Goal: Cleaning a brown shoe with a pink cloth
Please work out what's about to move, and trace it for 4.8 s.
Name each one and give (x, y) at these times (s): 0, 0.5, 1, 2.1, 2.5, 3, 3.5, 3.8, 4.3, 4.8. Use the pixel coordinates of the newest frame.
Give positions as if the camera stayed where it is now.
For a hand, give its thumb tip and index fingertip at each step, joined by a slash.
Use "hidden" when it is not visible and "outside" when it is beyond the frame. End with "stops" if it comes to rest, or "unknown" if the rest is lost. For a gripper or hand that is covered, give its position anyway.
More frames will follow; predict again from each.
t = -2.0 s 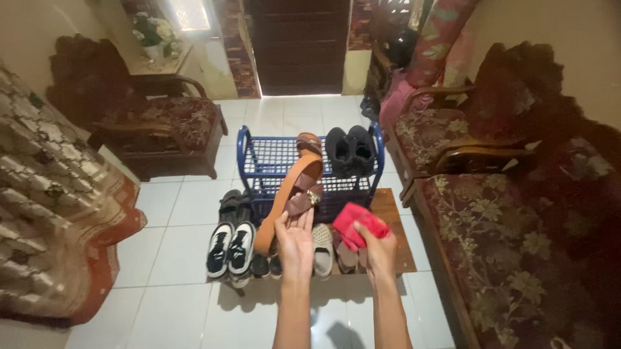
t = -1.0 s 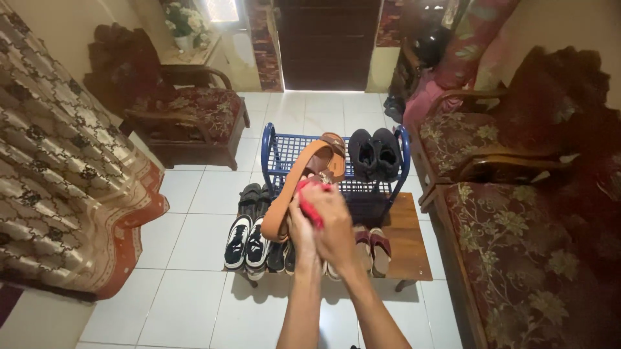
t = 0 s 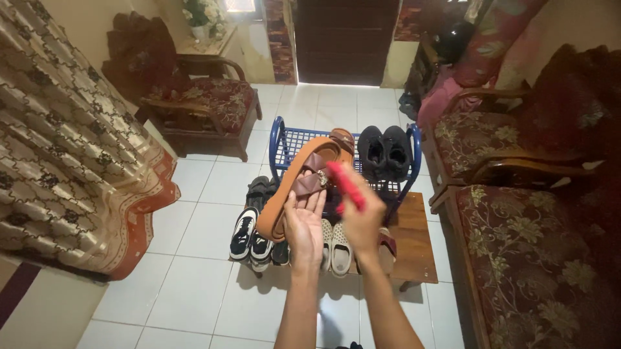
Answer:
brown platform sandal: (299, 184) (287, 186) (299, 185) (298, 184) (301, 183) (301, 184) (306, 177) (315, 185) (297, 195) (295, 199)
pink cloth: (345, 185) (325, 204) (323, 173) (341, 193) (340, 193) (337, 191) (348, 196) (369, 181) (343, 194) (345, 192)
left hand: (289, 194)/(300, 176) (273, 191)/(284, 173) (308, 193)/(306, 179) (295, 194)/(292, 178) (293, 196)/(291, 179) (289, 191)/(290, 171) (281, 191)/(290, 181) (290, 191)/(303, 175) (300, 194)/(299, 178) (298, 195)/(299, 182)
right hand: (347, 192)/(347, 166) (333, 214)/(315, 192) (330, 187)/(319, 158) (350, 205)/(342, 172) (348, 208)/(332, 180) (338, 203)/(330, 180) (353, 208)/(345, 179) (369, 186)/(378, 162) (351, 210)/(335, 181) (356, 208)/(337, 178)

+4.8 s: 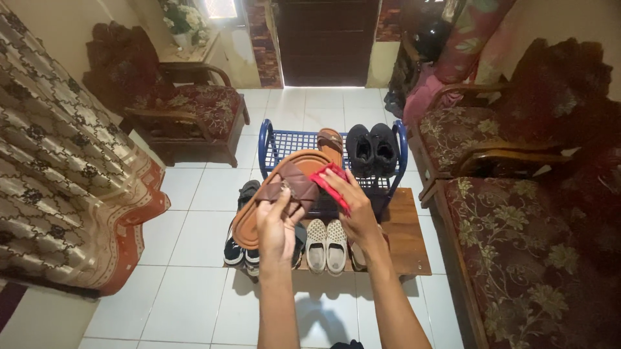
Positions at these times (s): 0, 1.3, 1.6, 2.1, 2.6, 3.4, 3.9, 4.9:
brown platform sandal: (283, 195) (298, 191) (300, 193) (297, 193) (295, 191) (302, 201) (292, 200) (291, 197)
pink cloth: (331, 185) (348, 174) (317, 183) (316, 182) (352, 177) (340, 187) (338, 183) (337, 179)
left hand: (286, 190)/(286, 178) (313, 203)/(310, 187) (321, 208)/(323, 193) (320, 209)/(322, 196) (320, 203)/(318, 189) (331, 214)/(329, 203) (322, 212)/(319, 199) (322, 207)/(320, 193)
right hand: (343, 200)/(322, 171) (354, 186)/(348, 159) (326, 199)/(304, 176) (326, 193)/(312, 173) (362, 197)/(347, 164) (351, 206)/(331, 175) (352, 198)/(326, 174) (348, 194)/(331, 169)

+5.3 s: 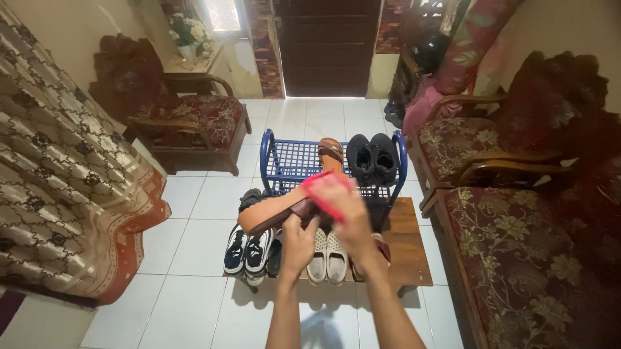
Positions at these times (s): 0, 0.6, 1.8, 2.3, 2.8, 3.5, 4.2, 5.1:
brown platform sandal: (293, 207) (308, 192) (315, 200) (305, 201) (311, 197) (315, 193) (311, 193) (316, 192)
pink cloth: (326, 193) (366, 195) (348, 196) (330, 200) (309, 199) (342, 192) (326, 192) (375, 194)
left hand: (318, 219)/(315, 209) (309, 208)/(308, 191) (307, 208)/(302, 186) (297, 213)/(291, 188) (291, 214)/(284, 188) (293, 205)/(282, 190) (284, 203)/(274, 188) (277, 208)/(267, 193)
right hand: (338, 209)/(314, 186) (357, 191)/(359, 177) (350, 208)/(339, 181) (340, 217)/(325, 189) (325, 215)/(303, 189) (345, 195)/(338, 177) (340, 204)/(320, 176) (387, 181)/(374, 175)

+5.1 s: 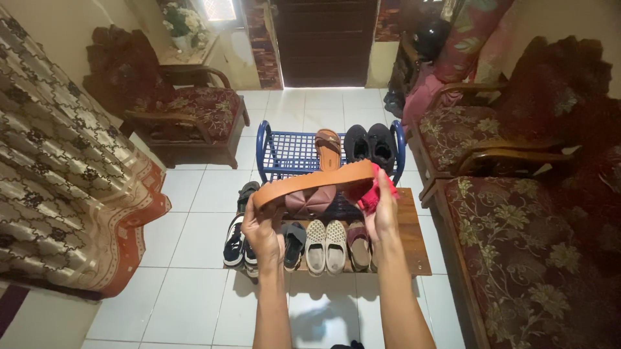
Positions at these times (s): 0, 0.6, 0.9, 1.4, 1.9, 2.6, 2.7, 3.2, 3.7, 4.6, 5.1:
brown platform sandal: (312, 187) (320, 187) (310, 191) (305, 193) (297, 194) stops
pink cloth: (373, 188) (387, 186) (375, 184) (317, 196) (361, 183) (361, 186) (349, 187) (347, 188) (321, 197) (342, 183) (349, 184)
left hand: (272, 204)/(262, 189) (289, 195)/(297, 188) (278, 194)/(290, 186) (286, 196)/(293, 195) (272, 197)/(274, 199) (273, 198)/(277, 200) (277, 198)/(276, 201) (272, 197)/(278, 199) (271, 197)/(278, 210) (265, 198)/(273, 193) (274, 197)/(264, 192)
right hand: (384, 175)/(371, 169) (375, 178)/(383, 166) (373, 180)/(373, 168) (324, 204)/(305, 184) (358, 181)/(356, 163) (358, 187)/(358, 172) (349, 188)/(350, 172) (348, 195)/(339, 176) (329, 205)/(316, 182) (343, 193)/(342, 169) (351, 192)/(343, 174)

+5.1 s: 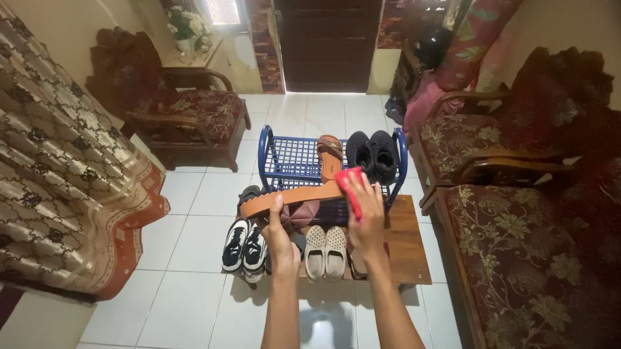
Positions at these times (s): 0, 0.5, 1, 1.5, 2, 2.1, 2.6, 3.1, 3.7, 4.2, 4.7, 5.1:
brown platform sandal: (298, 200) (303, 203) (304, 195) (292, 195) (325, 190) (333, 187) (315, 195) (317, 197) (311, 195) (309, 198) (312, 199) (314, 200)
pink cloth: (350, 189) (363, 193) (367, 196) (349, 192) (377, 198) (382, 196) (333, 188) (357, 192) (320, 198) (313, 201) (326, 199) (343, 205)
left hand: (276, 200)/(265, 196) (275, 201)/(281, 197) (286, 205)/(292, 202) (288, 190)/(304, 182) (319, 210)/(335, 215) (324, 214)/(322, 199) (312, 205)/(305, 179) (309, 209)/(300, 187) (304, 206)/(295, 186) (304, 207)/(295, 188) (308, 211)/(297, 191) (307, 213)/(298, 190)
right hand: (352, 196)/(345, 179) (358, 192)/(352, 187) (345, 191)/(353, 182) (336, 196)/(340, 181) (347, 189)/(359, 183) (350, 187)/(366, 180) (334, 199)/(336, 169) (353, 193)/(359, 173) (320, 211)/(316, 189) (321, 207)/(310, 186) (328, 204)/(325, 185) (338, 205)/(333, 191)

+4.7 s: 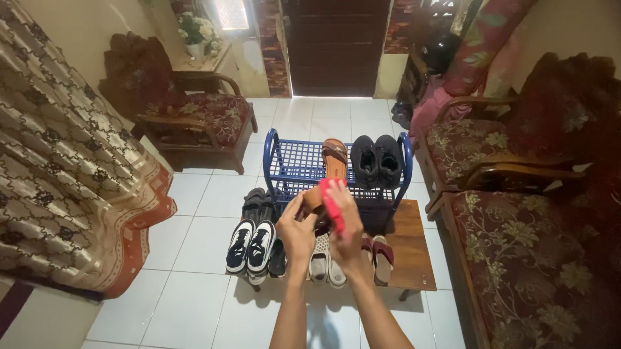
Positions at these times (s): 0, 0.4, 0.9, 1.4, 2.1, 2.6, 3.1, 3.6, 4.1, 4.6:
pink cloth: (332, 202) (349, 207) (324, 207) (353, 201) (376, 198) (367, 198) (333, 211) (327, 210) (322, 211) (350, 210)
right hand: (334, 207)/(332, 188) (344, 208)/(339, 193) (329, 214)/(320, 192) (351, 209)/(347, 201) (386, 199)/(379, 192) (365, 200)/(367, 194) (333, 215)/(327, 199) (326, 216)/(319, 200) (324, 219)/(312, 204) (352, 217)/(343, 192)

